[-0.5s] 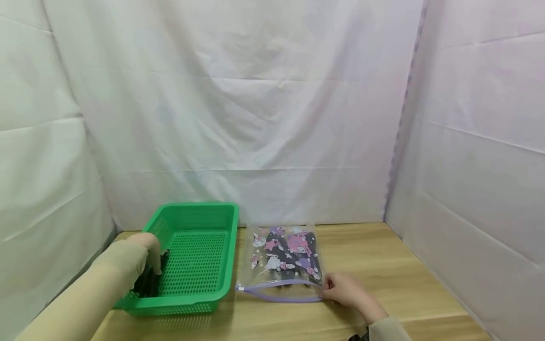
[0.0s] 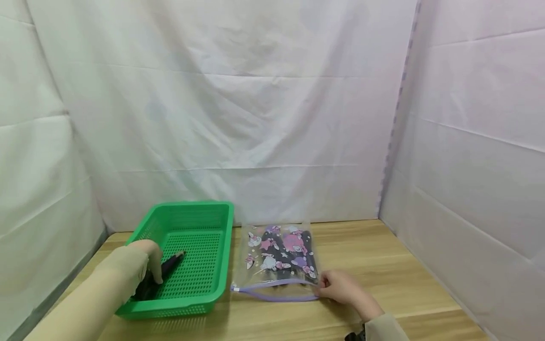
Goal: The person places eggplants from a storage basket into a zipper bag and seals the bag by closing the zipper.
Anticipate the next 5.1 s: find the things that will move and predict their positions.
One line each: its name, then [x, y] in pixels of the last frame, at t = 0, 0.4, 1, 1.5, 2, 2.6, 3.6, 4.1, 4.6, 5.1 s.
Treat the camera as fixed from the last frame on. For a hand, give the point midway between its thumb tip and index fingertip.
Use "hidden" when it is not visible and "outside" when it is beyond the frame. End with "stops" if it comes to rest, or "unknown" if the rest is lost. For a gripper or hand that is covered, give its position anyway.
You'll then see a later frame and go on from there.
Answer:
dark purple eggplant: [162, 272] [173, 259] hidden hidden [172, 238] [178, 232] [210, 236] [219, 242] [230, 247] [239, 256]
left hand: [158, 274] [173, 261] unknown

